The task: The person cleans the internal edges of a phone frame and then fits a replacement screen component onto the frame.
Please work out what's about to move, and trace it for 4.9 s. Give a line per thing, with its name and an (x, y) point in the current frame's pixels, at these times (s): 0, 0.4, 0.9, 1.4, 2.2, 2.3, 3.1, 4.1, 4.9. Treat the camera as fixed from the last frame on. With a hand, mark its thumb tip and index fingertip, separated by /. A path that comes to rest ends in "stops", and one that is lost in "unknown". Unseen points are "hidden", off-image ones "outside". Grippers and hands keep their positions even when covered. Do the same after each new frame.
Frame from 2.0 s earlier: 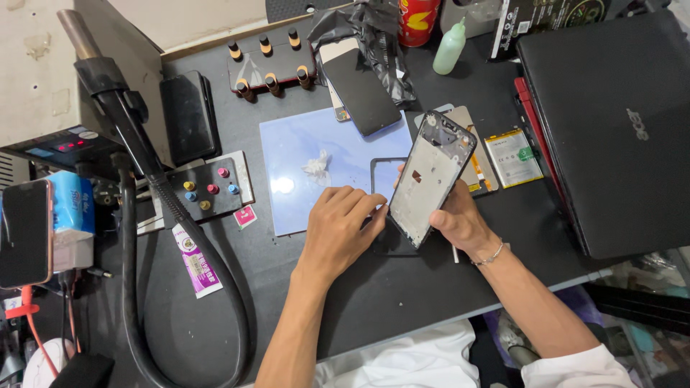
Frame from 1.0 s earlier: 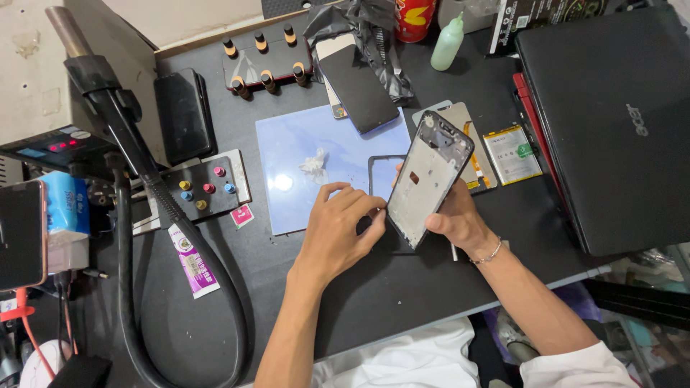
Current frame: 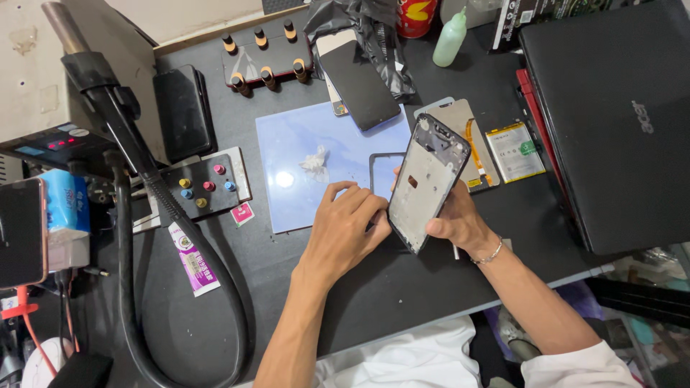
right hand: (430, 228)/(406, 167) (428, 227)/(407, 166) (430, 221)/(408, 166) (438, 216)/(408, 164) (441, 212)/(410, 161) (444, 209)/(412, 159) (439, 220)/(414, 160) (435, 225)/(411, 162) (419, 239)/(405, 172)

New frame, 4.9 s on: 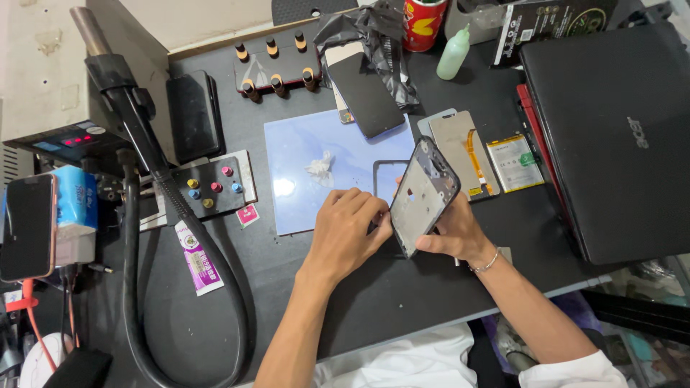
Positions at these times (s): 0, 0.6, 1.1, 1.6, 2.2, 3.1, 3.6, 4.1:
left hand: (388, 218)/(382, 214) (387, 215)/(380, 212) (384, 214)/(380, 211) (376, 208)/(372, 205) (336, 203)/(336, 204) (385, 218)/(384, 215) stops
right hand: (421, 243)/(408, 179) (424, 236)/(407, 180) (425, 234)/(411, 172) (425, 235)/(409, 173) (420, 238)/(403, 180) (426, 232)/(406, 175) (424, 231)/(408, 176) (432, 224)/(408, 176)

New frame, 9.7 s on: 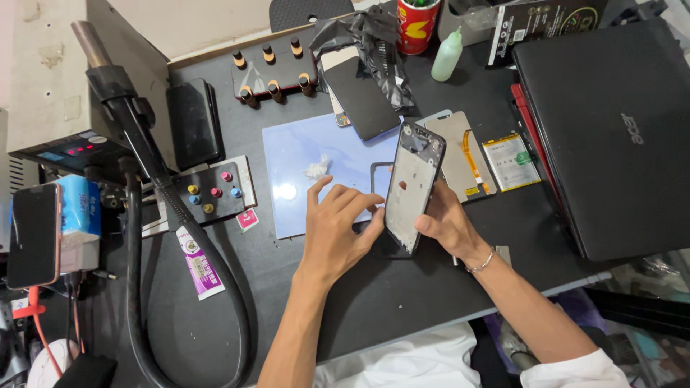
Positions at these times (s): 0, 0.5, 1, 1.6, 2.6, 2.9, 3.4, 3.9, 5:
black phone frame with silver inner plate: (414, 186) (410, 187) (411, 187) (406, 186) stops
right hand: (419, 225)/(406, 173) (416, 226)/(402, 173) (417, 224)/(399, 172) (413, 224)/(393, 179) stops

